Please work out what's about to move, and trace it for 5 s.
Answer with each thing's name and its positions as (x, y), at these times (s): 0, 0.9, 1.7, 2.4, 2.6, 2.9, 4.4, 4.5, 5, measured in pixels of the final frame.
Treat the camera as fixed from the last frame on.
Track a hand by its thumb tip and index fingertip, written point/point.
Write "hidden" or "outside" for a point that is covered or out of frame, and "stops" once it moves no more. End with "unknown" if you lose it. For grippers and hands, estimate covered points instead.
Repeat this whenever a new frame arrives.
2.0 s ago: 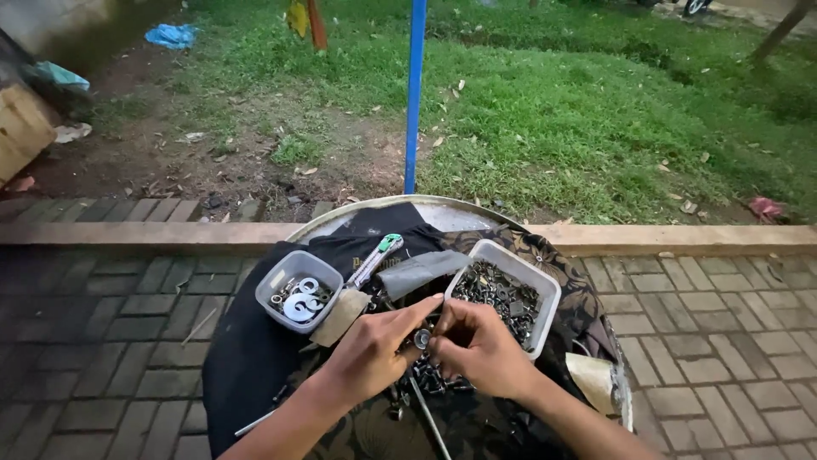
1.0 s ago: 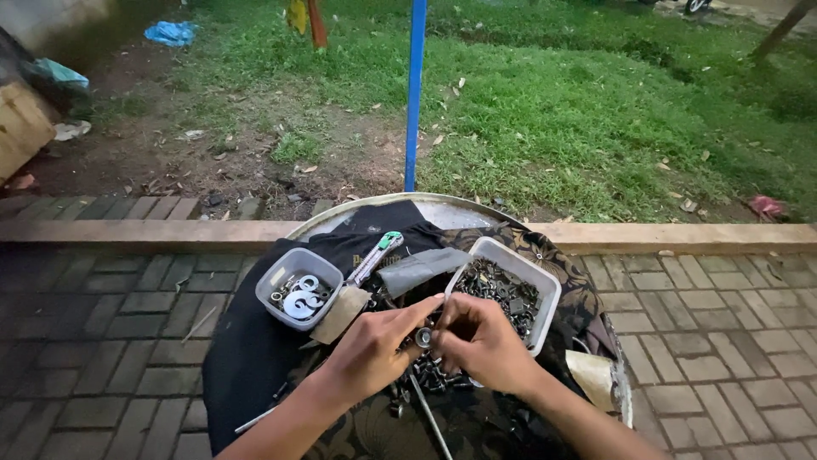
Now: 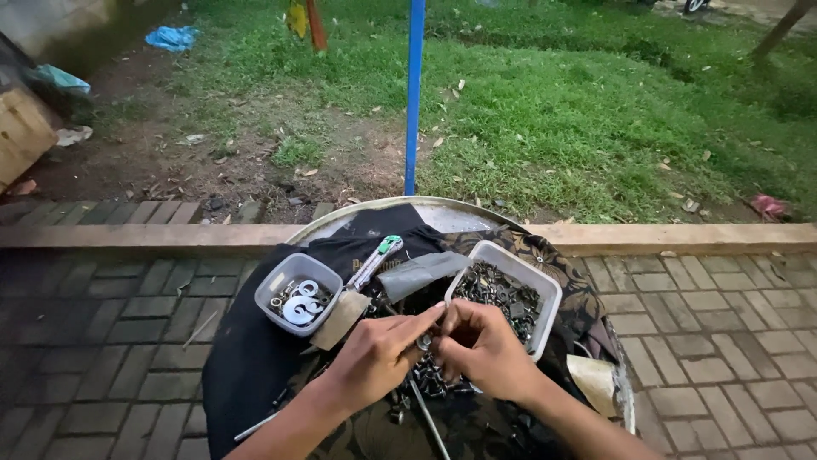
left hand: (420, 345)/(438, 302) (438, 373)/(442, 313) (417, 335)/(428, 309) (424, 337)/(425, 318) (426, 339)/(423, 319) (423, 339)/(422, 316) (434, 341)/(424, 317) stops
right hand: (432, 342)/(446, 346) (460, 306)/(464, 307) (440, 328)/(446, 326) (432, 330)/(444, 335) stops

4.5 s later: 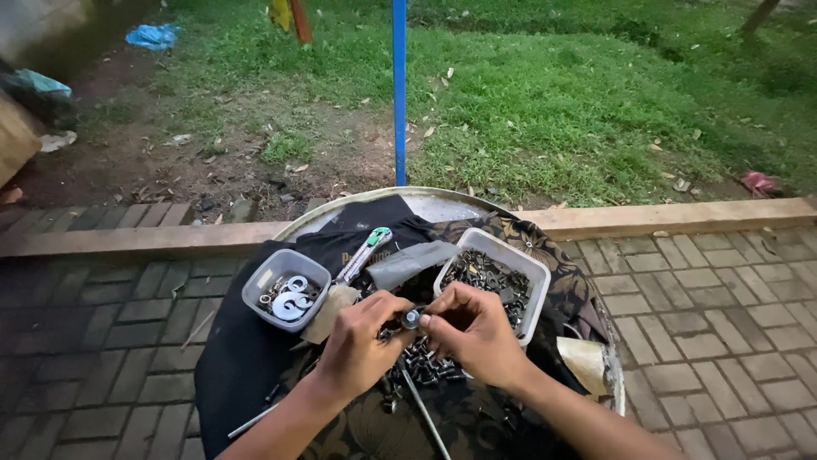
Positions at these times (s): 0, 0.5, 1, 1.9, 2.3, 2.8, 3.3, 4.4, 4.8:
left hand: (423, 331)/(412, 308) (424, 331)/(414, 309) (427, 334)/(415, 313) (419, 333)/(421, 308) (428, 332)/(420, 312) (426, 332)/(421, 309) (425, 342)/(422, 312) (410, 318)/(420, 298) (406, 322)/(419, 293)
right hand: (418, 320)/(428, 321) (420, 321)/(430, 324) (422, 323)/(430, 326) (431, 317)/(439, 319) (423, 331)/(431, 335) (422, 340)/(429, 343) (438, 307)/(442, 308) (428, 311)/(433, 312) (429, 315)/(435, 317)

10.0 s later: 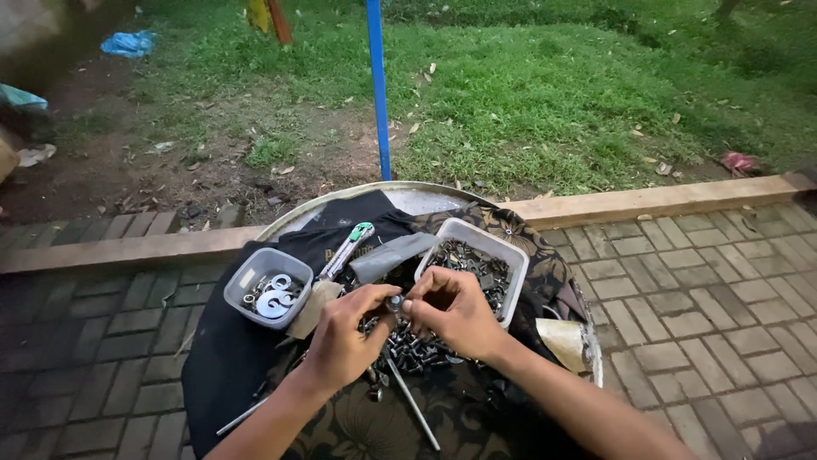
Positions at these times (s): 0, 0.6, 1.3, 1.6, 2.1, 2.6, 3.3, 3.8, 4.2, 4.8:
silver flange bolt: (393, 303) (393, 306) (396, 308) (393, 306) (394, 302) (398, 309) (396, 316) stops
left hand: (396, 318)/(399, 291) (398, 321)/(401, 297) (404, 323)/(404, 294) (401, 322)/(403, 288) (396, 318)/(404, 280) (402, 328)/(407, 296) (403, 332)/(393, 312) (403, 334)/(398, 310) (400, 333)/(408, 317) (401, 330)/(413, 300)
right hand: (403, 303)/(411, 306) (402, 304)/(411, 309) (408, 305)/(414, 306) (409, 306)/(410, 305) (403, 309)/(405, 308) (401, 322)/(404, 317) (399, 324)/(405, 322) (405, 326)/(407, 323) (406, 326)/(410, 324) (415, 310)/(417, 312)

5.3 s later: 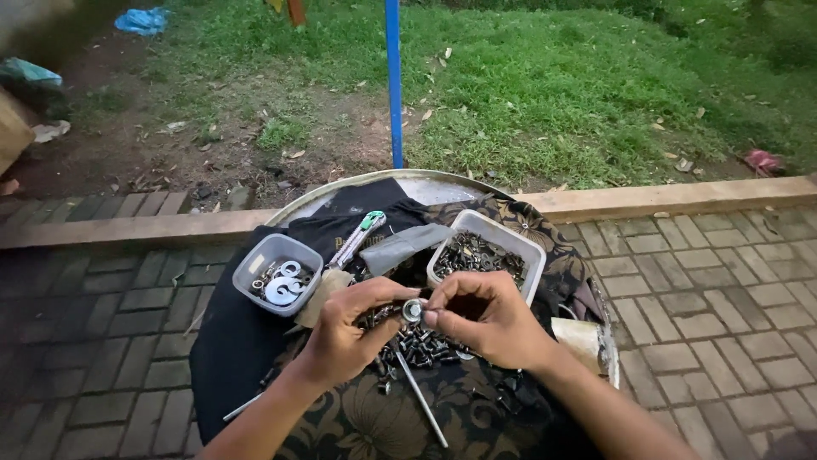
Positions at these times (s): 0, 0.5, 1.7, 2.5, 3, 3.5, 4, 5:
left hand: (406, 318)/(418, 292) (404, 322)/(418, 292) (406, 331)/(383, 288) (412, 329)/(421, 308) (412, 330)/(416, 294) (412, 329)/(419, 287) (414, 331)/(422, 301) (415, 325)/(417, 300)

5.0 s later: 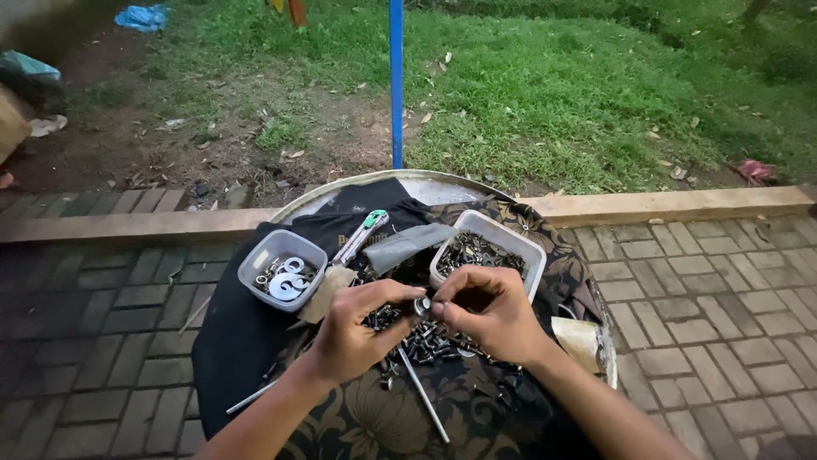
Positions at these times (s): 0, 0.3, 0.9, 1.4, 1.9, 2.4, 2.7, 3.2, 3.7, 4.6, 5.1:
silver flange bolt: (420, 305) (420, 301) (412, 301) (403, 303) (398, 307) (400, 326) (404, 313) (405, 350) (395, 398) (399, 407) (400, 404)
left hand: (420, 320)/(423, 296) (415, 311)/(423, 284) (413, 312)/(424, 278) (409, 306)/(422, 287) (406, 307)/(409, 304) (400, 332)/(412, 319) (402, 320)/(412, 306) (407, 358)/(412, 356) (395, 405)/(402, 395) (398, 415)/(406, 398) (400, 413)/(405, 401)
right hand: (431, 311)/(438, 310) (430, 307)/(434, 307) (431, 299)/(436, 301) (435, 297)/(433, 297) (432, 297)/(431, 295) (430, 298)/(427, 295) (427, 305)/(426, 295) (427, 322)/(418, 318) (418, 393)/(420, 397) (416, 407)/(413, 411) (412, 399)/(412, 407)

